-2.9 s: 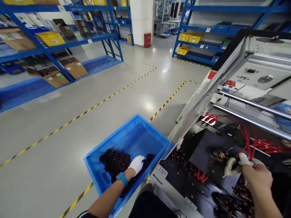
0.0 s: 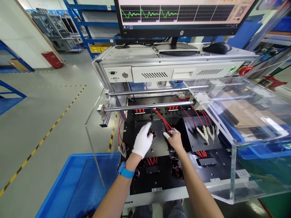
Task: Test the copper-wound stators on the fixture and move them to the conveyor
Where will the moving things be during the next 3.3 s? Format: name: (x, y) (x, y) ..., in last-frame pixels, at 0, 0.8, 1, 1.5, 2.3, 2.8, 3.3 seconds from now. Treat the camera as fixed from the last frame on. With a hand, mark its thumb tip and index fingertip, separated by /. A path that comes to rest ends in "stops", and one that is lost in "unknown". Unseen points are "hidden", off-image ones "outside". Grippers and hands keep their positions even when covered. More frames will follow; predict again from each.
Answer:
pair of white test clips with red leads: (172, 137) (166, 143) (166, 143) (164, 138) (159, 136) (159, 136) (157, 138)
left hand: (149, 135)/(150, 125) (155, 142)/(160, 140) (157, 143)/(159, 145) (159, 143)/(159, 145) (156, 141)/(157, 140) (157, 140)/(158, 139) (130, 149)/(119, 143)
right hand: (165, 133)/(167, 133) (160, 135)/(163, 127) (160, 134)/(163, 127) (161, 126)/(164, 126) (166, 130)/(164, 133) (164, 130)/(164, 131) (157, 133)/(155, 127)

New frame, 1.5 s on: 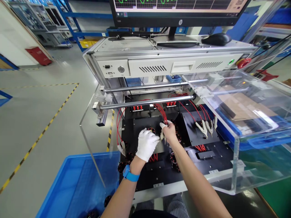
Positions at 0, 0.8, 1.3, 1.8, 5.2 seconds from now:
pair of white test clips with red leads: (163, 134) (159, 133) (159, 133) (157, 134) (160, 134)
white test clip with red lead: (122, 148) (122, 148) (122, 148) (123, 147) (137, 136)
left hand: (159, 139)/(159, 141) (156, 137)/(157, 137) (157, 136)/(157, 136) (129, 147)/(118, 142) (208, 147)/(195, 138)
right hand: (160, 123)/(163, 122) (165, 126)/(164, 129) (164, 126)/(163, 127) (156, 130)/(155, 124) (210, 119)/(206, 117)

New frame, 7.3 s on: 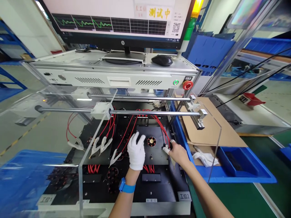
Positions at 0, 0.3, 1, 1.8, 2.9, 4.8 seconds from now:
white test clip with red lead: (76, 144) (76, 144) (76, 144) (76, 144) (76, 144) (54, 155)
white test clip with red lead: (115, 158) (115, 158) (115, 158) (115, 158) (134, 145) (144, 147)
pair of white test clips with red leads: (170, 154) (173, 142) (164, 147) (164, 142) (161, 145) (161, 145)
left hand: (142, 144)/(146, 138) (155, 150)/(151, 138) (158, 150)/(160, 151) (160, 148)/(159, 150) (133, 135)/(129, 135) (57, 163)/(53, 148)
right hand: (166, 147)/(170, 144) (167, 132)/(168, 133) (160, 135)/(163, 135) (167, 135)/(170, 137) (150, 153)/(149, 155) (98, 135)/(112, 130)

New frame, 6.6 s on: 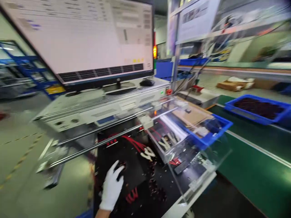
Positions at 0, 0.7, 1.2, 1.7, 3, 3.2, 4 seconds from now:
pair of white test clips with red leads: (148, 154) (146, 158) (140, 163) (133, 163) (134, 164) stops
white test clip with red lead: hidden (100, 197) (100, 197) (100, 197) (98, 196) (98, 196) (95, 186)
left hand: (120, 176)/(122, 168) (125, 177)/(128, 174) (125, 175)/(129, 172) (126, 174)/(129, 174) (113, 183)/(111, 176) (102, 194)/(100, 191) (95, 179)/(91, 180)
right hand: (164, 208)/(161, 194) (140, 156)/(140, 150) (130, 158)/(132, 153) (126, 153)/(129, 149) (132, 149)/(135, 146) (129, 157)/(130, 149) (115, 180)/(113, 184)

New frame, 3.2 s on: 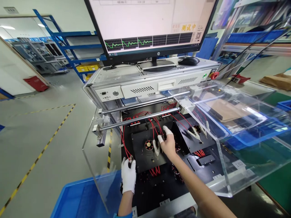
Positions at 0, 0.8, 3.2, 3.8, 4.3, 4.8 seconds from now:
copper-wound stator: hidden hidden hidden (195, 127) (260, 168) hidden
copper-wound stator: hidden hidden hidden hidden (186, 174) (197, 173)
white test clip with red lead: (130, 161) (131, 152) (135, 153) stops
white test clip with red lead: (195, 134) (195, 134) (189, 131) (186, 129) (192, 145) (192, 145)
pair of white test clips with red leads: (206, 129) (206, 129) (197, 129) (208, 123) stops
left hand: (133, 160)/(130, 158) (130, 147)/(125, 147) (202, 129)/(191, 127) (196, 125)/(189, 123) (196, 177)/(186, 168) (210, 187)/(213, 178)
right hand: (159, 137)/(160, 129) (145, 153)/(143, 155) (200, 124)/(199, 121) (198, 126)/(196, 125) (250, 163)/(242, 158) (236, 164)/(226, 160)

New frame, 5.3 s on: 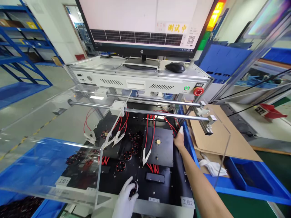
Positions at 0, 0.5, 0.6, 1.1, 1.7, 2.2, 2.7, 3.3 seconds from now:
copper-wound stator: (133, 188) (159, 142) stops
pair of white test clips with red leads: (178, 137) (178, 143) (176, 147) (174, 155) (174, 150) (170, 148) stops
left hand: (135, 192)/(137, 185) (161, 147)/(164, 143) (161, 148)/(163, 145) (160, 148)/(163, 145) (161, 151)/(163, 151) (164, 150)/(165, 150) (164, 150)/(165, 151) (156, 157)/(161, 154)
right hand: (173, 136)/(183, 127) (175, 143)/(178, 133) (173, 146)/(177, 134) (171, 151)/(176, 143) (167, 141)/(169, 139) (167, 137)/(170, 137) (173, 136)/(175, 137) (177, 137)/(182, 135)

